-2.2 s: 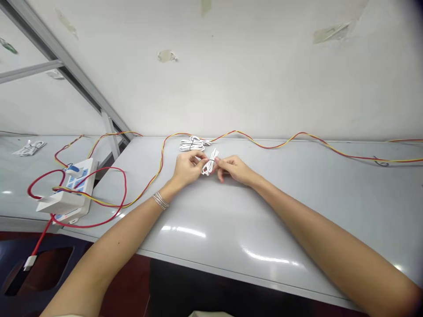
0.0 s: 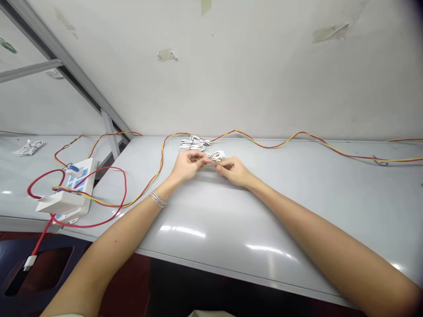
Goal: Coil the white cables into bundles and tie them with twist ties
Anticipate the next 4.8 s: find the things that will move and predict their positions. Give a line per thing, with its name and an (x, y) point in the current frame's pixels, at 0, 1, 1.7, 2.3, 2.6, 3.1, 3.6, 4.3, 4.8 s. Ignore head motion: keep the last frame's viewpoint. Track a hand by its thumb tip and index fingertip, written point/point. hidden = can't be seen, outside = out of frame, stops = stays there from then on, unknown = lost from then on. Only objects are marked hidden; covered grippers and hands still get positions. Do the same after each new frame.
black twist tie: (210, 158) (210, 162) (205, 155) (205, 159) (201, 161) hidden hidden hidden hidden
left hand: (212, 159)/(208, 162) (210, 158)/(207, 163) (206, 154)/(203, 157) (207, 160)/(206, 163) (197, 155)/(193, 160) (207, 156)/(201, 164) (213, 156)/(213, 158) (212, 158)/(213, 152) (211, 157)/(215, 151)

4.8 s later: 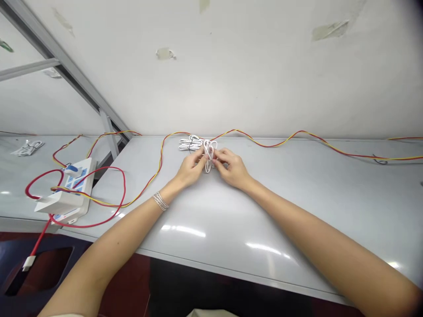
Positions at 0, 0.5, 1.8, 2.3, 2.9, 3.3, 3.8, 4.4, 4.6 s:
white cable bundle: (209, 155) (210, 155) (211, 162) (214, 164) (218, 156) (220, 152) (210, 152) (208, 160) (208, 160)
black twist tie: hidden hidden hidden hidden (199, 155) (202, 159) (207, 156) (213, 152) (211, 153)
left hand: (210, 156)/(214, 151) (213, 157)/(216, 153) (212, 158)/(212, 159) (216, 166)/(218, 169) (199, 154)/(200, 150) (200, 161)/(202, 162) (216, 164)/(209, 156) (217, 172)/(211, 150) (217, 170)/(211, 150)
right hand: (213, 161)/(206, 154) (215, 157)/(217, 142) (211, 163)/(213, 166) (209, 168)/(215, 152) (220, 149)/(227, 155) (222, 146)/(228, 152) (218, 152)/(223, 154) (211, 159)/(219, 161) (210, 161)/(218, 163)

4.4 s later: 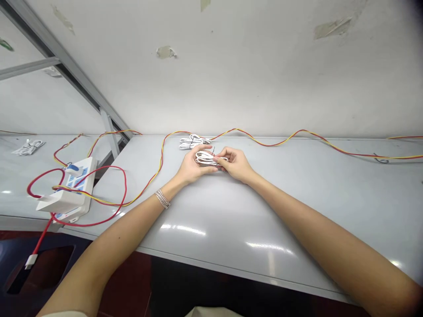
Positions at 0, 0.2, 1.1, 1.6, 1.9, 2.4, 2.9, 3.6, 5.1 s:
white cable bundle: (209, 158) (208, 159) (212, 166) (214, 166) (211, 163) (210, 155) (212, 158) (219, 148) (224, 143)
white cable bundle: (190, 145) (190, 145) (190, 145) (190, 145) (190, 145) (190, 145) (190, 145) (193, 146) (212, 154)
black twist tie: (213, 151) (212, 152) (211, 160) (214, 163) (211, 161) (207, 155) (207, 155) (217, 146) (224, 143)
black twist tie: (191, 144) (191, 144) (191, 144) (191, 144) (191, 144) (191, 144) (191, 144) hidden (210, 156)
left hand: (218, 171)/(211, 149) (218, 169)/(212, 149) (214, 163)/(213, 163) (211, 162)/(214, 165) (209, 158)/(209, 161) (210, 155)/(208, 158) (207, 153)/(206, 156) (194, 148)/(196, 144) (211, 158)/(209, 155)
right hand: (212, 158)/(219, 160) (211, 159)/(219, 162) (212, 158)/(213, 163) (212, 155)/(215, 155) (217, 151)/(217, 142) (211, 160)/(214, 142) (206, 164)/(205, 155) (217, 144)/(222, 161) (209, 159)/(205, 159)

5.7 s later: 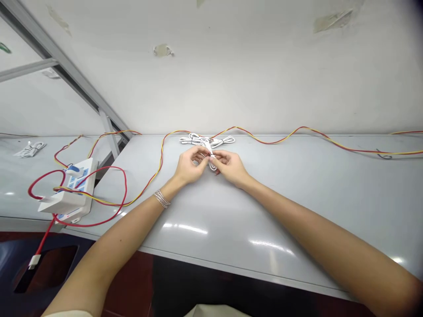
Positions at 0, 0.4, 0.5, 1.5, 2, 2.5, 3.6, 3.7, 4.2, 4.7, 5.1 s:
white cable bundle: (210, 156) (210, 155) (212, 157) (214, 165) (211, 150) (221, 148) (220, 144) (218, 144) (211, 152) (209, 151) (207, 155)
black twist tie: (211, 156) (209, 155) (208, 154) (212, 159) (208, 152) (208, 147) (198, 153) stops
left hand: (210, 158)/(210, 154) (208, 155)/(209, 154) (207, 155)/(208, 153) (209, 157)/(211, 157) (202, 150)/(205, 150) (203, 150)/(204, 149) (208, 163)/(208, 162) (215, 164)/(213, 161) (214, 159)/(213, 163) (215, 157)/(212, 163) (213, 155)/(206, 165)
right hand: (207, 158)/(207, 155) (208, 157)/(208, 150) (210, 153)/(211, 146) (213, 151)/(214, 145) (215, 149)/(210, 168) (205, 158)/(212, 166) (224, 153)/(222, 153) (222, 153)/(220, 154) (215, 161)/(212, 160) (215, 159)/(215, 164) (212, 159)/(214, 160)

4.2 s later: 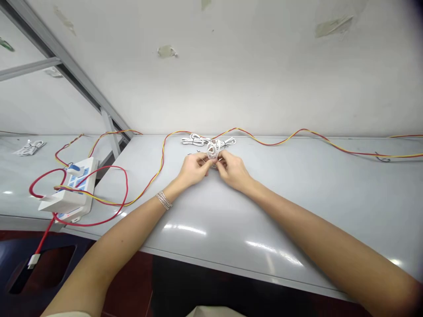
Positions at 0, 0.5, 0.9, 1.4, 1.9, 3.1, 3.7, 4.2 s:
white cable bundle: (213, 152) (211, 151) (209, 155) (210, 161) (211, 158) (213, 161) (217, 164) (219, 166)
left hand: (216, 160)/(214, 163) (217, 158)/(214, 164) (215, 155)/(208, 165) (215, 154)/(209, 168) (215, 155)/(211, 155) (216, 158)/(215, 153) (215, 159)/(217, 154) (218, 161)/(219, 164)
right hand: (217, 161)/(214, 160) (217, 160)/(217, 165) (214, 160)/(216, 160) (212, 161)/(210, 157) (216, 159)/(215, 159) (217, 161)/(218, 168) (218, 162)/(224, 168) (222, 160)/(230, 165)

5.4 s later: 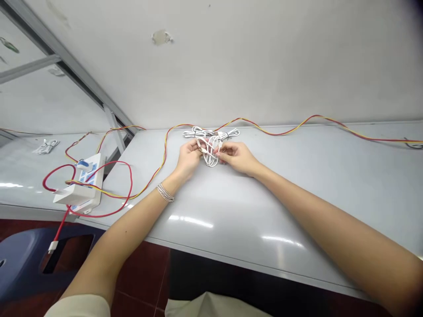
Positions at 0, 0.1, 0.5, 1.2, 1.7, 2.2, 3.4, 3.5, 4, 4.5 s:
left hand: (209, 149)/(208, 143) (212, 149)/(209, 143) (220, 156)/(208, 143) (218, 156)/(211, 153) (220, 150)/(216, 149) (217, 146)/(212, 146) (222, 155)/(219, 150) (222, 155)/(219, 151) (224, 157)/(221, 155) (224, 157)/(220, 156)
right hand: (214, 156)/(216, 156) (214, 156)/(215, 157) (213, 159)/(212, 158) (213, 158)/(218, 158) (212, 155)/(217, 157) (221, 152)/(212, 155) (221, 151)/(217, 157) (222, 152)/(217, 157) (223, 158)/(216, 159) (223, 158)/(218, 160)

